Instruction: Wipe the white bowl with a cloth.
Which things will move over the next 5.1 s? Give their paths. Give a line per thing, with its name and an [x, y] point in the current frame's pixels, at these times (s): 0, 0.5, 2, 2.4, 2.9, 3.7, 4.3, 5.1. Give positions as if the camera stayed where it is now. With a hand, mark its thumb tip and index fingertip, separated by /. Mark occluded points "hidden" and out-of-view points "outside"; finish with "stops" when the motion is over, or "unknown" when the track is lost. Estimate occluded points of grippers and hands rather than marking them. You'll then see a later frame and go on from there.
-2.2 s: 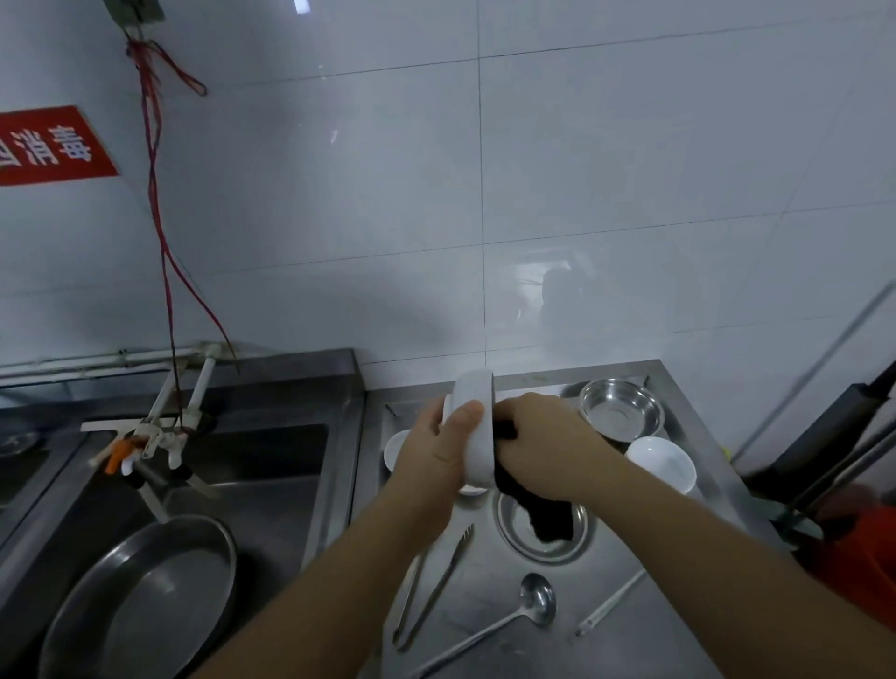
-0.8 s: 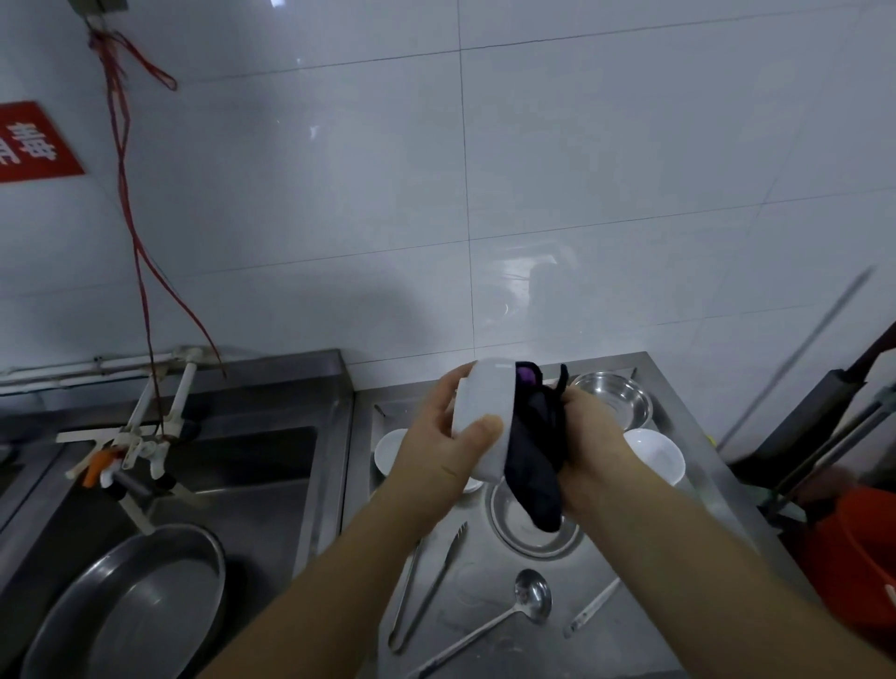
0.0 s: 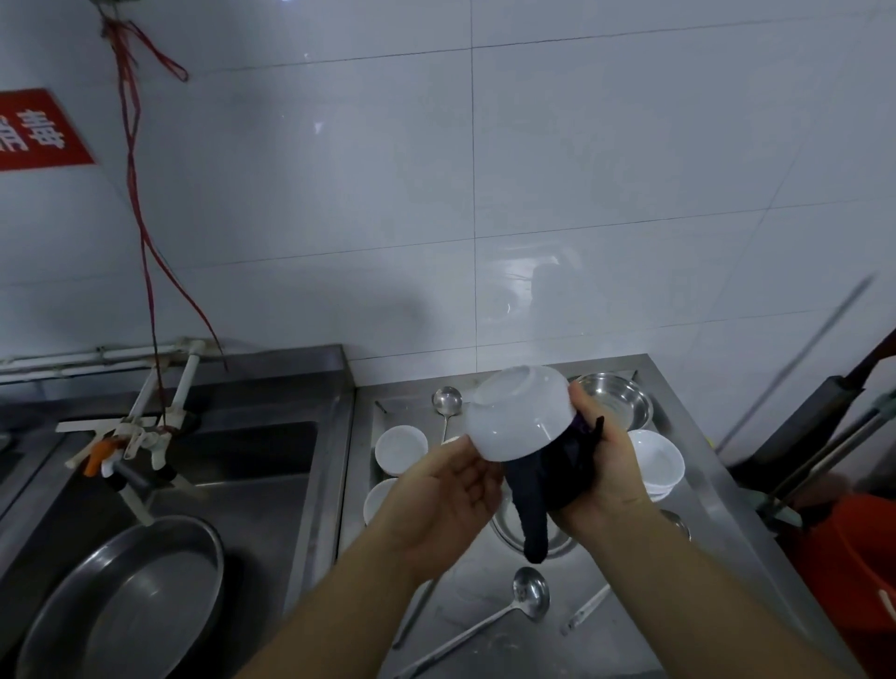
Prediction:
black and purple cloth: [549, 473] [538, 467] [552, 406] [569, 419] [565, 455] [650, 480] [690, 597] [778, 607]
white ceramic bowl: [517, 412] [470, 422] [517, 408] [538, 400] [543, 414] [589, 470] [618, 563] [709, 595]
left hand: [485, 440]/[509, 444] [451, 405]/[462, 396] [497, 390]/[519, 376] [527, 452]/[535, 426] [542, 450]/[557, 437] [620, 522]/[607, 516] [574, 560]/[587, 559] [676, 582]/[677, 573]
right hand: [567, 383]/[520, 390] [558, 403]/[542, 406] [534, 349]/[511, 361] [552, 364]/[527, 381] [554, 397]/[541, 407] [625, 434]/[628, 432] [663, 558]/[672, 544] [753, 603]/[768, 591]

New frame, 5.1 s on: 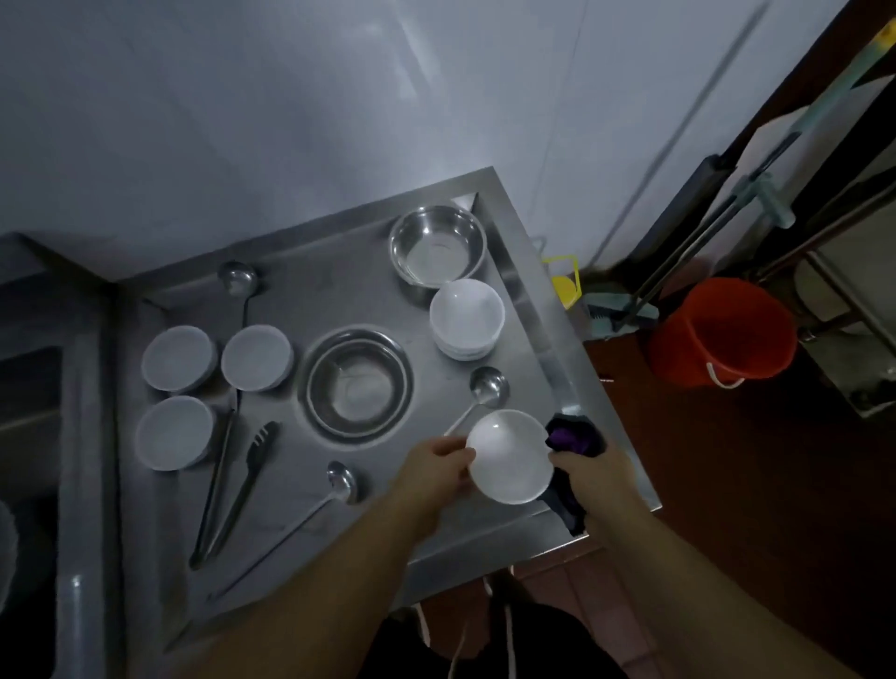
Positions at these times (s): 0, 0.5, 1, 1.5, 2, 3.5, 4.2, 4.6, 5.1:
black and purple cloth: [571, 455] [571, 425] [582, 428] [516, 429] [299, 473] [137, 478] outside outside outside
white ceramic bowl: [510, 456] [523, 442] [527, 440] [499, 452] stops
white ceramic bowl: [176, 433] [176, 433] [176, 433] [176, 433] [176, 433] [125, 446] [47, 400] [71, 408] outside
left hand: [472, 457]/[477, 444] [492, 456]/[491, 438] [496, 451]/[488, 435] [396, 482]/[391, 456] [200, 543]/[204, 528] [85, 467]/[118, 469] outside/[71, 389] outside/[107, 359] outside
right hand: [547, 459]/[567, 438] [567, 444]/[576, 425] [572, 444]/[585, 426] [521, 453]/[523, 435] [316, 489]/[303, 472] [123, 451]/[138, 429] outside outside outside

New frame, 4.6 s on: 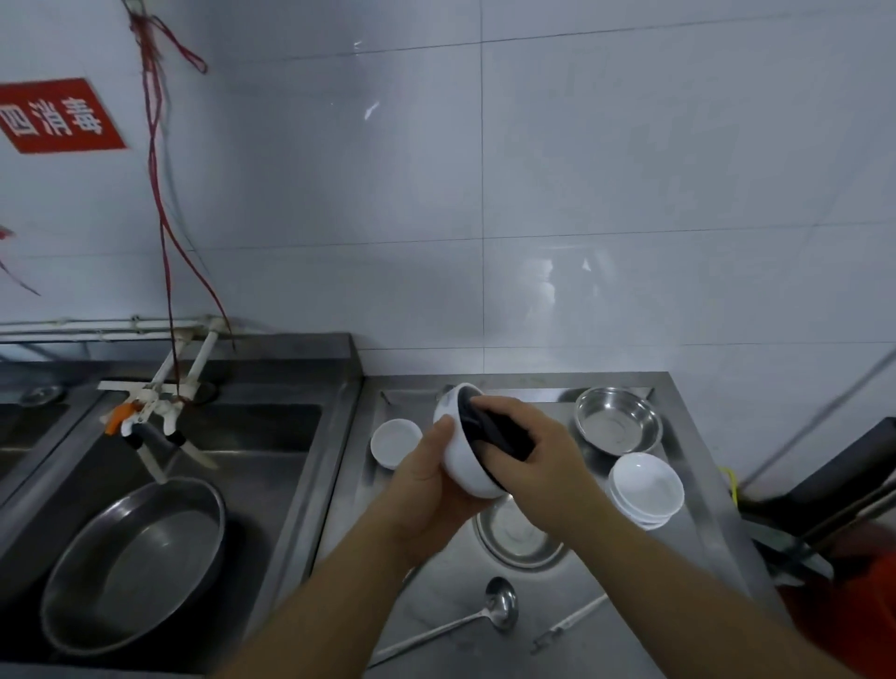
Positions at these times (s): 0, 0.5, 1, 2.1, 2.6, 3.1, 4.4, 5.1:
black and purple cloth: [493, 431] [430, 415] [383, 468] [453, 470] [446, 526] [445, 511] [478, 442] [470, 444]
white ceramic bowl: [466, 442] [412, 414] [357, 427] [407, 439] [432, 458] [443, 433] [438, 423] [435, 390]
left hand: [455, 418]/[491, 422] [408, 387]/[432, 385] [356, 416]/[391, 396] [410, 462]/[410, 398] [429, 513]/[434, 406] [390, 436]/[421, 437] [392, 423]/[421, 405] [397, 395]/[422, 362]
right hand: [480, 442]/[469, 399] [418, 401]/[400, 399] [365, 416]/[350, 410] [450, 413]/[413, 419] [440, 396]/[412, 430] [497, 399]/[443, 409] [494, 370]/[459, 379] [481, 367]/[453, 372]

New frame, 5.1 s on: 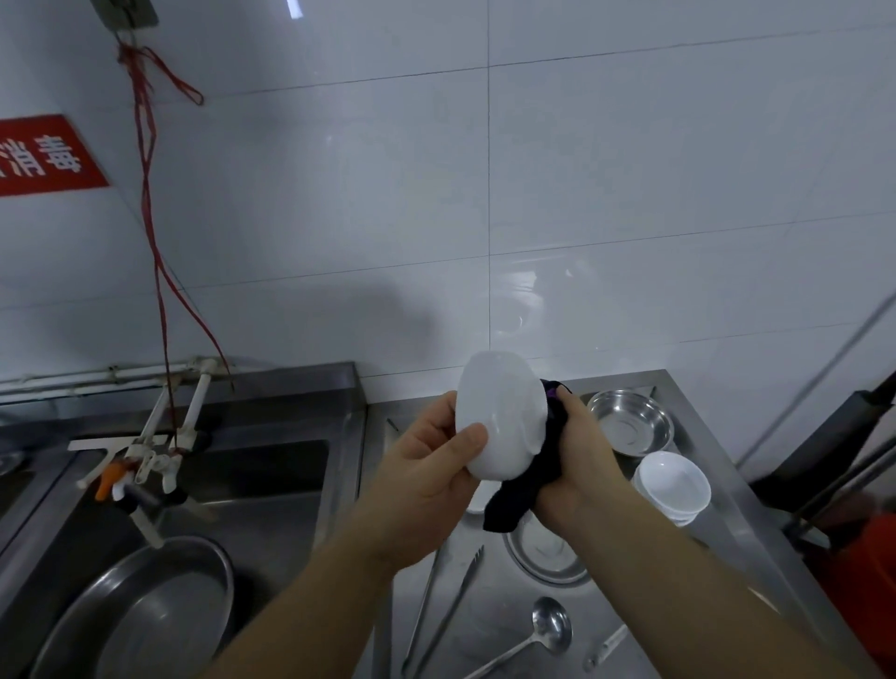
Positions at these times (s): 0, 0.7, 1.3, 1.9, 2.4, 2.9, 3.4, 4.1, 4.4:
black and purple cloth: [539, 466] [508, 488] [524, 444] [514, 526] [528, 611] [638, 641] [863, 638] [851, 621] [827, 609]
white ceramic bowl: [501, 414] [485, 412] [485, 448] [464, 463] [496, 521] [584, 555] [767, 573] [775, 629] [759, 622]
left hand: [482, 425]/[505, 388] [477, 429]/[489, 407] [487, 470]/[499, 443] [472, 511]/[463, 516] [455, 505]/[462, 474] [531, 542]/[538, 535] [716, 562]/[720, 554] [732, 620]/[732, 613] [721, 618]/[722, 604]
right hand: [542, 386]/[506, 393] [531, 422]/[505, 429] [526, 404]/[508, 399] [508, 432]/[495, 455] [535, 507]/[534, 500] [623, 551]/[624, 542] [822, 564]/[825, 553] [827, 624]/[853, 595] [806, 620]/[825, 589]

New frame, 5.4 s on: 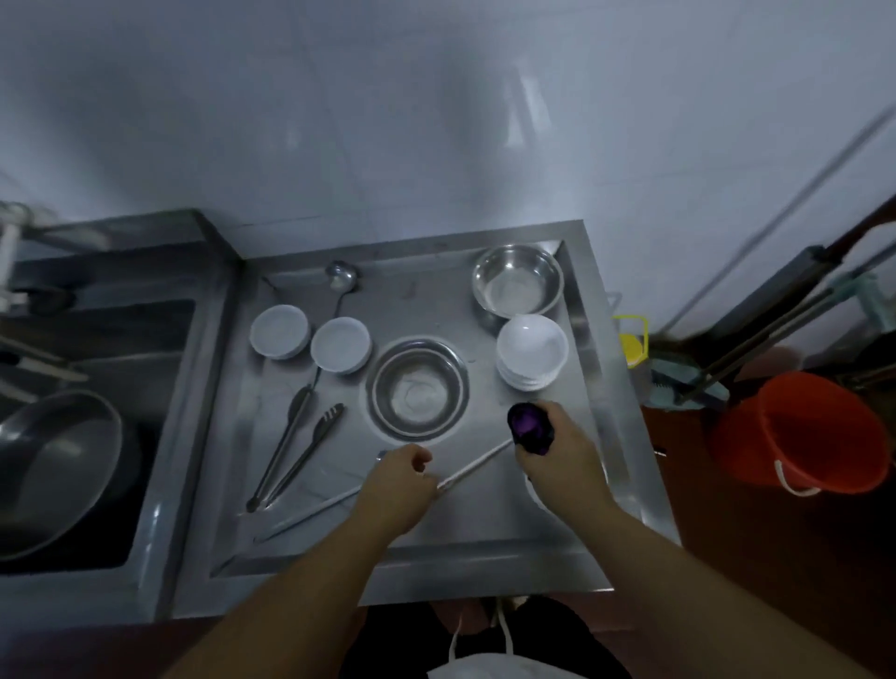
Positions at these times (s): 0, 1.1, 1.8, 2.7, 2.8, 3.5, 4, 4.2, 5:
black and purple cloth: [531, 427] [367, 392] [373, 393] [237, 372] [225, 380] [66, 377] [25, 464] [116, 416] [125, 447]
white ceramic bowl: [340, 346] [340, 346] [335, 356] [236, 390] [226, 395] [69, 397] [26, 388] [31, 385] [74, 367]
left hand: [429, 474]/[429, 456] [304, 363]/[302, 369] [310, 360]/[312, 366] [211, 373]/[253, 370] [189, 370]/[251, 372] outside/[105, 335] outside/[96, 340] outside/[93, 329] outside/[127, 323]
right hand: [519, 447]/[524, 414] [367, 404]/[368, 378] [367, 410]/[377, 378] [234, 391]/[224, 339] [224, 398]/[222, 350] [81, 390]/[35, 351] outside [91, 362]/[99, 361] [83, 375]/[85, 383]

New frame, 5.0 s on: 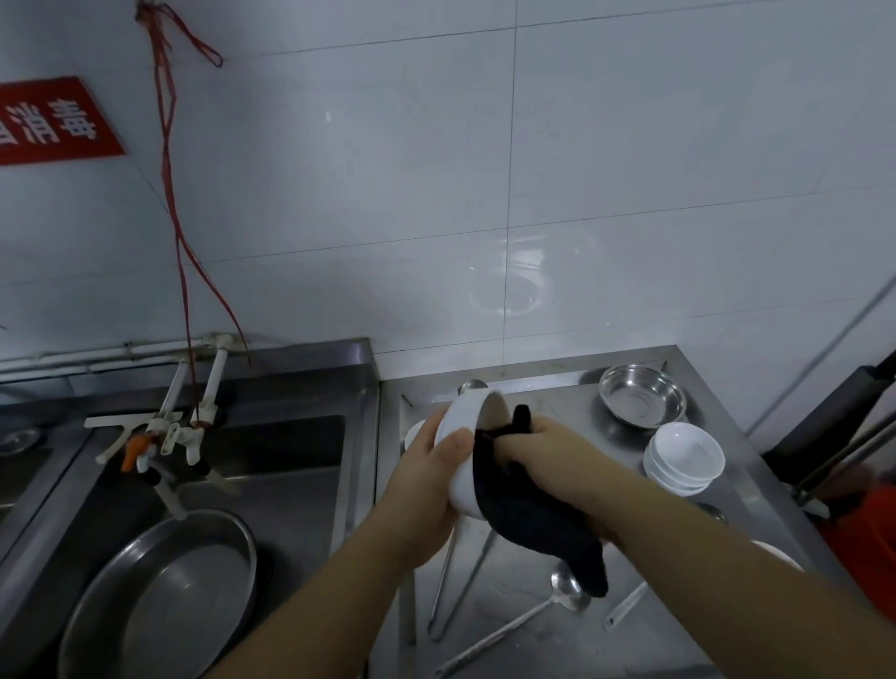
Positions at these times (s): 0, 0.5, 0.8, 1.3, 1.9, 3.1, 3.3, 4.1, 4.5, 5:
black and purple cloth: [532, 511] [518, 430] [540, 490] [542, 487] [538, 506] [555, 469] [561, 476] [573, 485] [541, 489] [549, 452]
white ceramic bowl: [469, 445] [485, 448] [492, 456] [513, 426] [475, 411] [512, 448] [522, 462] [526, 452] [518, 417] [506, 428]
left hand: [488, 428]/[483, 413] [509, 441]/[485, 401] [520, 477]/[495, 404] [450, 446]/[497, 471] [432, 406]/[453, 395] [481, 457]/[503, 440] [491, 452]/[513, 421] [498, 432]/[514, 419] [511, 437]/[523, 414] [519, 464]/[530, 470]
right hand: [491, 450]/[483, 458] [495, 428]/[485, 413] [523, 425]/[488, 436] [552, 384]/[514, 396] [541, 425]/[521, 449] [558, 391]/[516, 407] [545, 391]/[520, 413] [563, 404]/[537, 419] [543, 424]/[521, 430] [547, 402]/[542, 400]

